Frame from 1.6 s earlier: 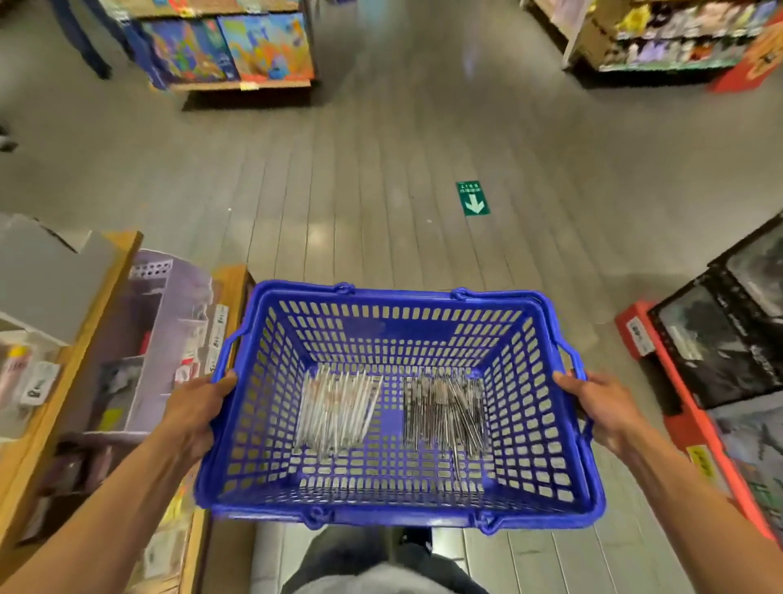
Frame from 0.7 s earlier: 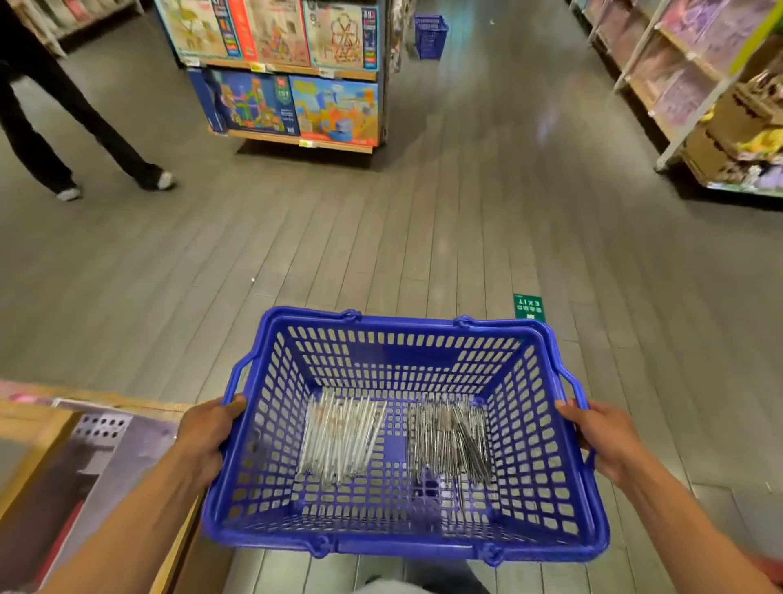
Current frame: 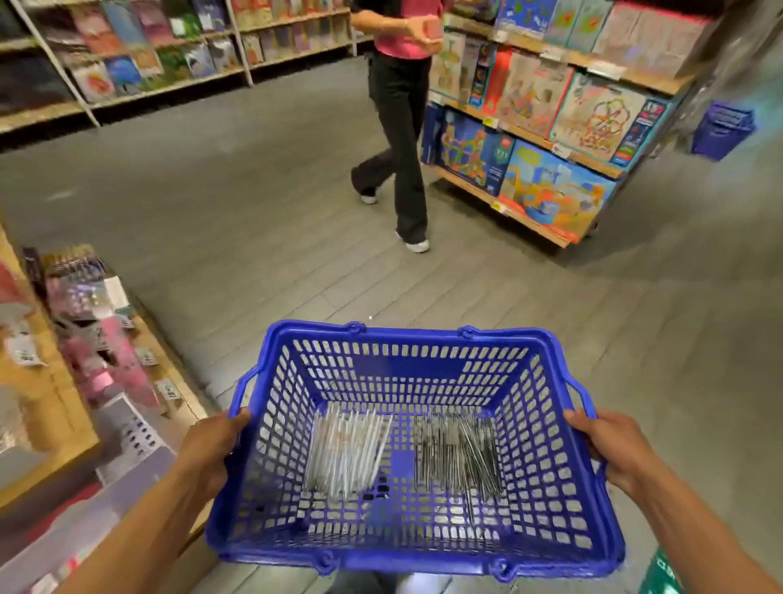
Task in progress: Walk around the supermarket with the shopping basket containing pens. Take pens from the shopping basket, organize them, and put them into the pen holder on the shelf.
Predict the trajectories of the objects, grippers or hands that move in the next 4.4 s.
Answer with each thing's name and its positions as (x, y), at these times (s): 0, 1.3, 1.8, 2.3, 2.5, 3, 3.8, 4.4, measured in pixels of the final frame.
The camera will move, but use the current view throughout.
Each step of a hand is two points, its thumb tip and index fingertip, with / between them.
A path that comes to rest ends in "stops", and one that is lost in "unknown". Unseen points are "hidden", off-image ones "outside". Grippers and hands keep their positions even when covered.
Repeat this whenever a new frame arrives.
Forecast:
blue shopping basket: (411, 449) (244, 176) (181, 157) (139, 172) (141, 191) (177, 258) (186, 285) (185, 284)
left hand: (251, 417)/(250, 430) (151, 210)/(158, 211) (97, 197)/(109, 200) (122, 223)/(126, 223) (149, 237)/(152, 233) (200, 300)/(202, 297) (206, 324)/(211, 322) (196, 320)/(192, 330)
right hand: (564, 419)/(563, 429) (294, 132)/(296, 137) (219, 111)/(223, 116) (130, 132)/(136, 134) (116, 155)/(121, 157) (143, 228)/(146, 229) (150, 261)/(152, 262) (147, 266)/(135, 265)

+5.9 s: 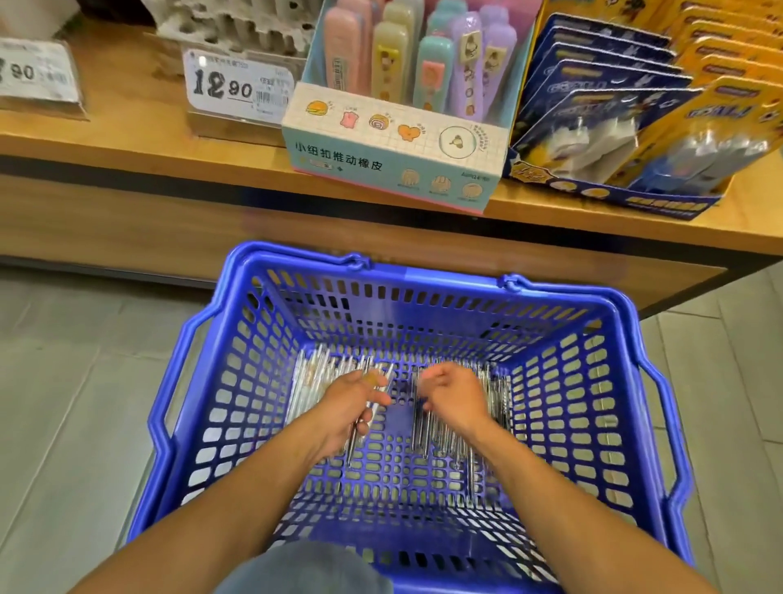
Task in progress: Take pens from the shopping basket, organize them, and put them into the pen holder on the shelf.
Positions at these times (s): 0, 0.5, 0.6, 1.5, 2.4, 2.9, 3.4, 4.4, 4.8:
left hand: (374, 383)/(385, 383) (362, 379)/(373, 382) (361, 379)/(372, 382) (370, 378)/(352, 374) (407, 387)/(380, 379) (387, 380)/(379, 387) stops
right hand: (424, 383)/(418, 383) (481, 413)/(487, 386) (472, 410)/(485, 392) (462, 421)/(474, 409) (398, 364)/(394, 369) (461, 420)/(473, 408) (423, 404)/(426, 411) (447, 423)/(461, 394) (433, 420)/(434, 420)

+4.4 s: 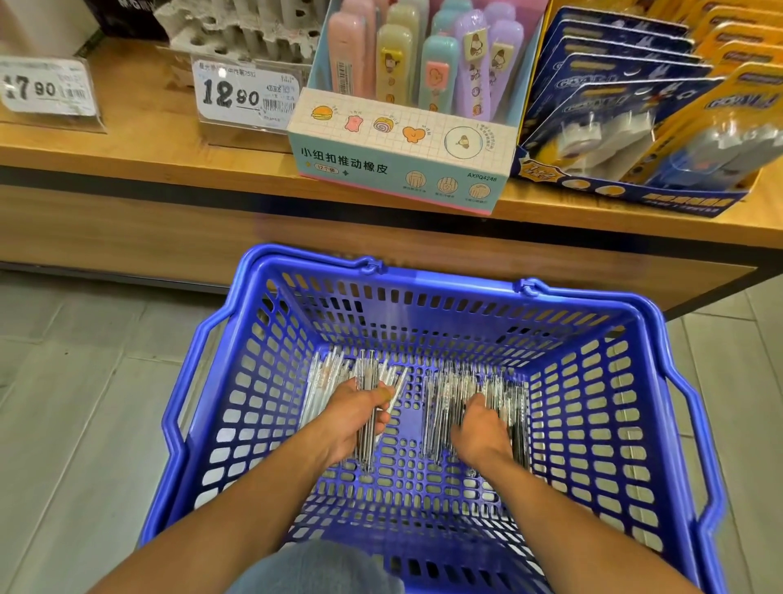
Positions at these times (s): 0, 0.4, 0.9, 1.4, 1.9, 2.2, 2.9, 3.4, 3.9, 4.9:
left hand: (393, 394)/(384, 390) (396, 390)/(385, 391) (393, 388)/(380, 386) (387, 396)/(380, 395) (391, 397)/(371, 389) (388, 396)/(357, 382) (414, 412)/(392, 394) (399, 410)/(361, 385) (393, 386)/(362, 378) (393, 397)/(377, 387)
right hand: (461, 429)/(475, 399) (446, 426)/(448, 426) (399, 414)/(402, 412) (501, 427)/(504, 419) (501, 435)/(503, 416) (486, 428)/(495, 427) (393, 380)/(393, 400) (428, 419)/(438, 386) (387, 403)/(394, 397) (443, 410)/(449, 402)

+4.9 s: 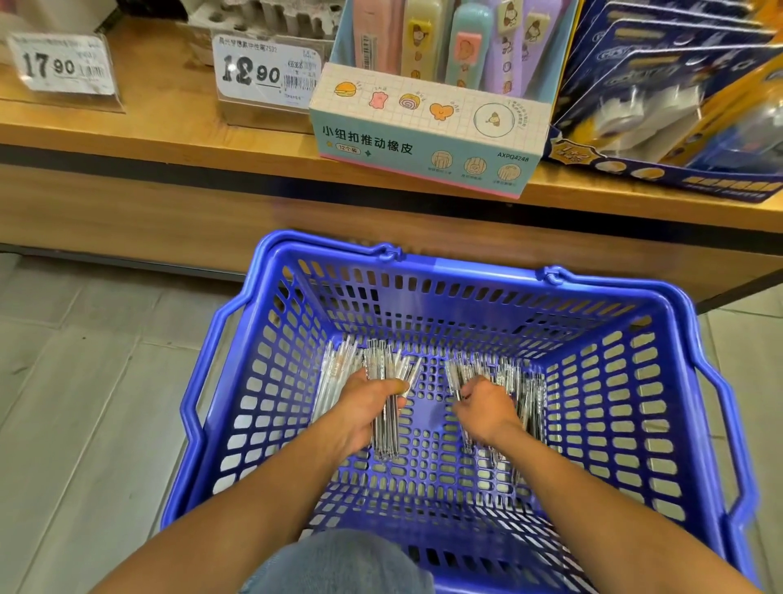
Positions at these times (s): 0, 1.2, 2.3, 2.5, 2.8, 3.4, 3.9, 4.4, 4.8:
bunch of black pens: (384, 402) (386, 397) (383, 395) (382, 395) (382, 395) (384, 393) (385, 391) (380, 389) (378, 387)
left hand: (408, 388)/(391, 378) (411, 386)/(398, 381) (410, 379)/(392, 374) (411, 379)/(383, 373) (414, 370)/(382, 368) (412, 373)/(390, 370) (409, 375)/(407, 376) (404, 362)/(404, 370) (404, 366)/(399, 370)
right hand: (457, 403)/(463, 395) (463, 415)/(466, 416) (464, 400)/(471, 400) (469, 413)/(470, 406) (434, 391)/(441, 397) (390, 398)/(403, 390) (476, 406)/(476, 375) (406, 381)/(406, 369) (399, 376)/(401, 379)

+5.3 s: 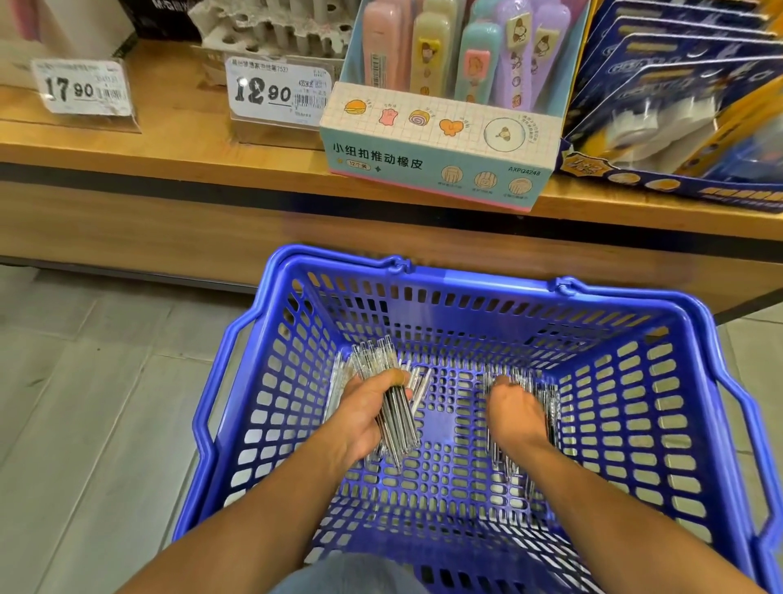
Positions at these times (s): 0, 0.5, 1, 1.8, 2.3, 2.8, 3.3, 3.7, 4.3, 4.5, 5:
black pen with clear cap: hidden (485, 388) (515, 428) hidden hidden hidden hidden hidden hidden hidden hidden
right hand: (509, 406)/(507, 386) (480, 391)/(492, 395) (515, 394)/(516, 392) unknown

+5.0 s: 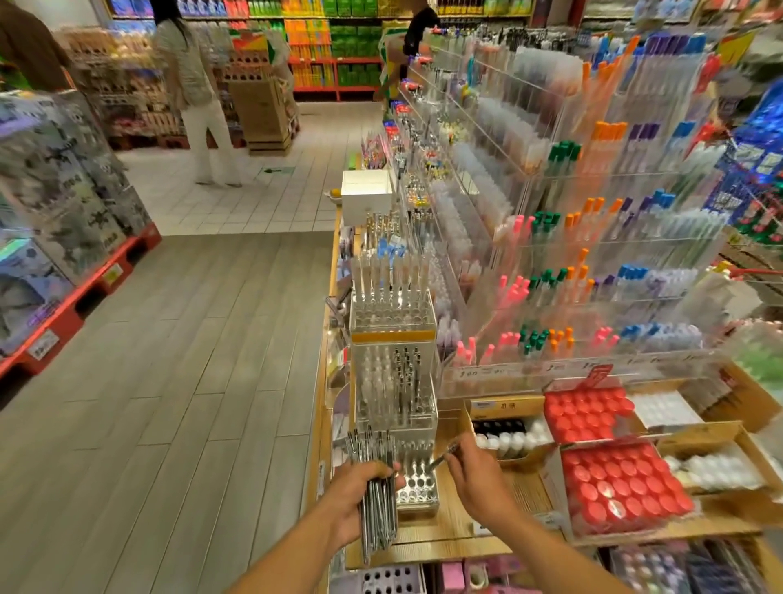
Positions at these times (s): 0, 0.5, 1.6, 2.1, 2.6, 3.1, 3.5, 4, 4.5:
black pen with clear cap: hidden hidden (414, 466) (439, 454) (436, 465) hidden hidden hidden hidden
black pen with clear cap: hidden hidden hidden hidden hidden hidden (405, 471) (418, 473) (421, 457)
left hand: (396, 478)/(401, 476) (397, 479)/(403, 478) (411, 486)/(406, 471) (395, 484)/(400, 481) (396, 479)/(403, 480) (398, 479)/(392, 473) (407, 482)/(402, 472) (405, 475)/(408, 475) (384, 471)/(388, 473)
right hand: (446, 455)/(448, 459) (433, 457)/(435, 452) (416, 430)/(419, 439) (450, 429)/(455, 420) (431, 470)/(438, 469) (437, 476)/(437, 460) (396, 446)/(411, 441) (431, 433)/(432, 432) (423, 443)/(423, 442)

